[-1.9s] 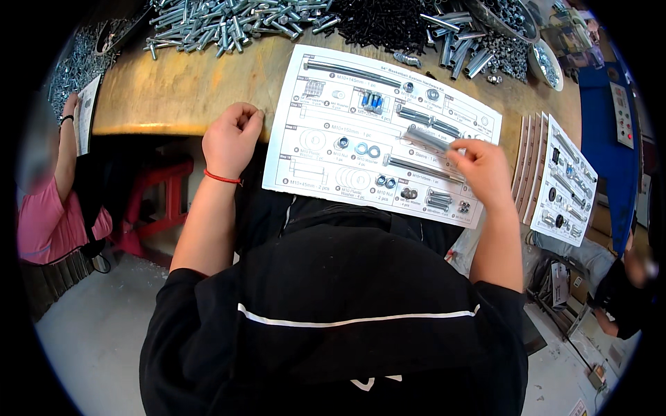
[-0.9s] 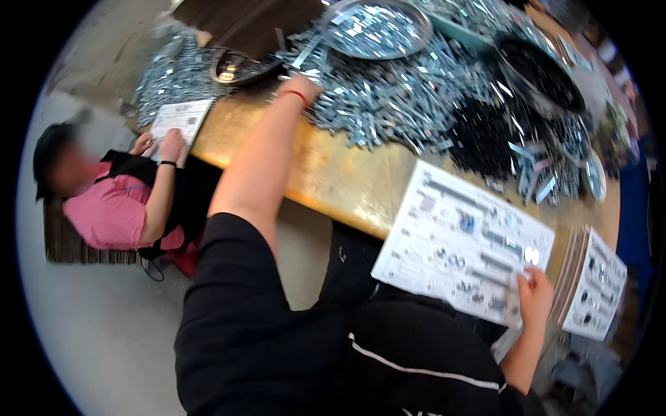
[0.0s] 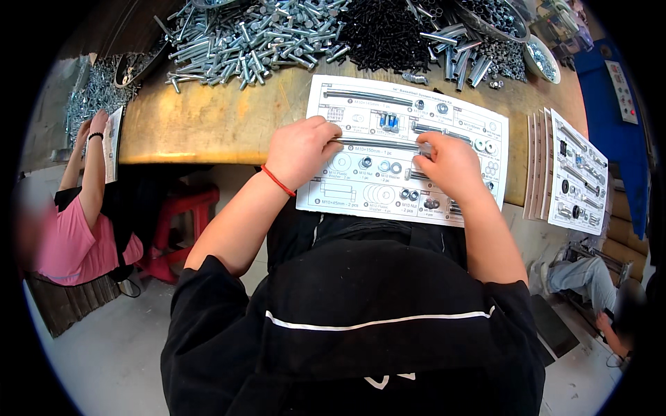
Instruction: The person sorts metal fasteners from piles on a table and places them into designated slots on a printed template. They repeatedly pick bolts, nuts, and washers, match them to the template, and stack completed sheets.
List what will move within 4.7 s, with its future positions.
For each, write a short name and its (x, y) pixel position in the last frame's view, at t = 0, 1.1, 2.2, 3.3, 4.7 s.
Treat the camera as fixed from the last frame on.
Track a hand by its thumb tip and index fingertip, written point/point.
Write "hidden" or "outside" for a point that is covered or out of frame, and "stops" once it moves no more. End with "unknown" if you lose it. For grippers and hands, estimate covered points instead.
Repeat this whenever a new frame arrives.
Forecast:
long silver hex bolt: (379, 144) (354, 140) stops
short silver hex bolt: hidden (292, 62) (334, 188) stops
short silver hex bolt: hidden (336, 59) (334, 195) stops
left hand: (337, 146)/(334, 137) (292, 68)/(292, 60) (328, 200)/(330, 179) (343, 58)/(340, 58) (359, 65)/(355, 66)
right hand: (422, 156)/(423, 145) (350, 53)/(346, 51) (357, 191)/(361, 180) (381, 71)/(382, 67) (394, 78)/(396, 75)

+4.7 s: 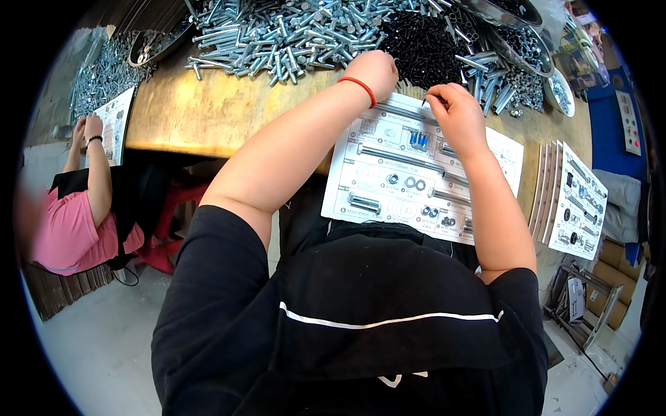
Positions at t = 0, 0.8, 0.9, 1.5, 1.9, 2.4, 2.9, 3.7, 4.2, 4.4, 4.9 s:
bunch of small black screws: (425, 102) (368, 126) stops
left hand: (394, 78)/(389, 78) (358, 134)/(360, 128) (359, 135)/(361, 128) (378, 79)/(375, 73) (376, 75)/(376, 75) (359, 90)/(355, 86) (377, 136)/(373, 134) (334, 118)/(329, 119) (331, 117)/(328, 117) (328, 118)/(324, 119) (319, 116)/(315, 116)
right hand: (430, 97)/(431, 95) (380, 135)/(377, 134) (378, 136)/(376, 134) (414, 83)/(408, 77) (414, 85)/(411, 79) (411, 83)/(406, 78) (397, 108)/(398, 107) (421, 63)/(423, 58) (565, 27)/(576, 26) (568, 88)/(571, 84) (554, 98)/(558, 97)

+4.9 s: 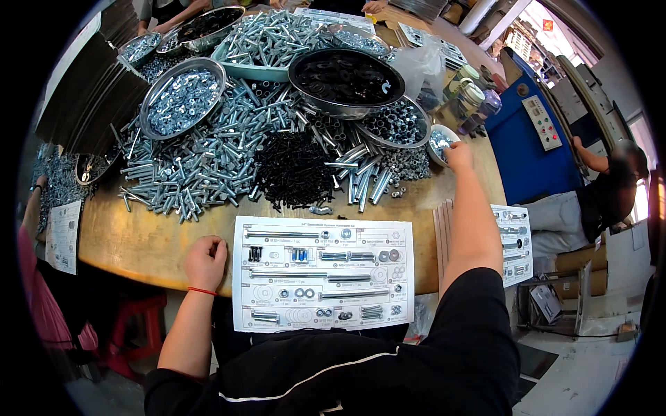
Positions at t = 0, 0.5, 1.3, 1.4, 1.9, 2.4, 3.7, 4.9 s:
bunch of small silver washers: hidden hidden (431, 117) (393, 134) (287, 300) (302, 292) (291, 271) hidden
left hand: (223, 243)/(220, 244) (219, 242)/(215, 244) (211, 236)/(213, 230) (224, 229)/(235, 214) (277, 258)/(302, 261) (285, 285)/(309, 287) (287, 326)/(291, 318) (207, 243)/(202, 242)
right hand: (445, 151)/(450, 148) (440, 147)/(442, 145) (429, 121)/(427, 118) (393, 144)/(391, 138) (293, 306)/(286, 297) (304, 296)/(302, 290) (297, 279)/(292, 270) (447, 164)/(448, 161)

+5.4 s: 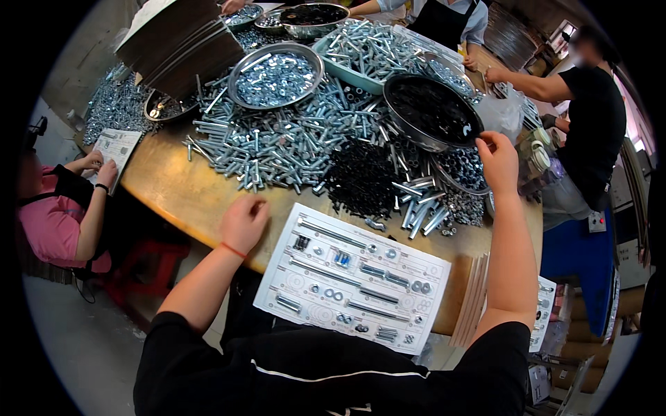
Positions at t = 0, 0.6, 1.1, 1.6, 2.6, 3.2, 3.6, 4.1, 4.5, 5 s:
medium silver hex bolt: hidden hidden (360, 73) (422, 264) hidden hidden hidden hidden hidden (424, 271)
dark-centered lock nut: hidden hidden hidden (480, 186) hidden (438, 271) stops
bunch of small silver nuts: hidden hidden hidden hidden hidden (447, 239) (451, 244) (453, 240) (455, 246) (450, 281)
left hand: (269, 203)/(264, 201) (378, 68)/(362, 68) (363, 84)/(354, 69) (405, 261)/(406, 258) (440, 237)/(436, 234) (435, 249)/(435, 233) (433, 240)/(428, 236) (440, 236)/(434, 233) (442, 243)/(441, 234) (435, 246)/(433, 239)
right hand: (481, 143)/(485, 138) (500, 228)/(503, 224) (469, 186)/(470, 180) (477, 185)/(480, 180) (449, 239)/(450, 236) (446, 243)/(449, 235) (449, 246)/(454, 240) (448, 242)/(452, 235) (452, 249)/(455, 243) (446, 281)/(450, 277)

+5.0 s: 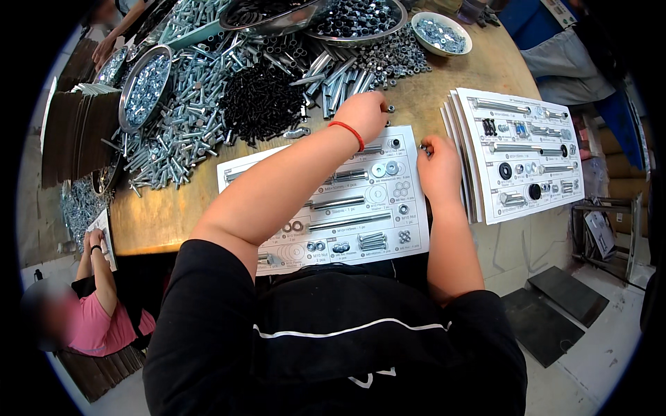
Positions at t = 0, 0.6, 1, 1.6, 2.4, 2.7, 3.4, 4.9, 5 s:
bunch of small silver nuts: (428, 149) (427, 152) (427, 153) (428, 152) (424, 198) (415, 200) (404, 187) (378, 192) (378, 192)
left hand: (386, 118)/(382, 112) (393, 119)/(386, 108) (387, 119)/(384, 112) (392, 114)/(388, 109) (404, 191)/(402, 190) (400, 187)/(403, 184) (394, 194)/(391, 186) (212, 208)/(209, 207) (212, 209)/(209, 207)
right hand: (422, 151)/(425, 144) (424, 155)/(426, 147) (424, 154)/(426, 146) (424, 155)/(426, 146) (424, 203)/(424, 193) (418, 207)/(416, 194) (410, 199)/(404, 175) outside (314, 2)/outside

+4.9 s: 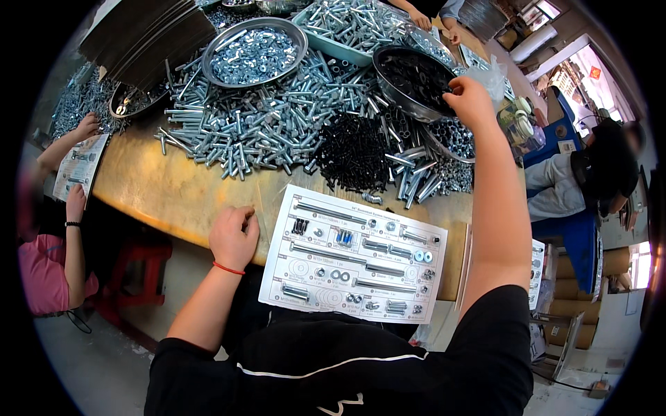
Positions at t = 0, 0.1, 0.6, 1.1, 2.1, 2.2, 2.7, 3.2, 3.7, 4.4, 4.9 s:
large black washer: hidden hidden hidden (343, 237) (352, 314) (351, 313) (340, 294) hidden hidden (330, 298) (330, 298)
large black washer: hidden hidden hidden (342, 240) (341, 322) (340, 320) (277, 284) (305, 313) (299, 268) stops
left hand: (252, 218)/(250, 215) (251, 219)/(250, 216) (252, 218)/(250, 213) (325, 229)/(351, 231) (340, 332)/(356, 309) (339, 332)/(355, 309) (285, 292)/(297, 271) (310, 320)/(323, 311) (287, 321)/(297, 313) (285, 302)/(293, 290) (282, 296)/(288, 284)
right hand: (445, 97)/(453, 89) (435, 101)/(448, 96) (445, 94)/(450, 89) (343, 242)/(342, 230) (349, 323)/(343, 307) (348, 323)/(342, 307) (340, 302)/(342, 289) (317, 321)/(306, 305) (312, 272)/(303, 258) (427, 96)/(432, 87) (440, 68)/(438, 73)

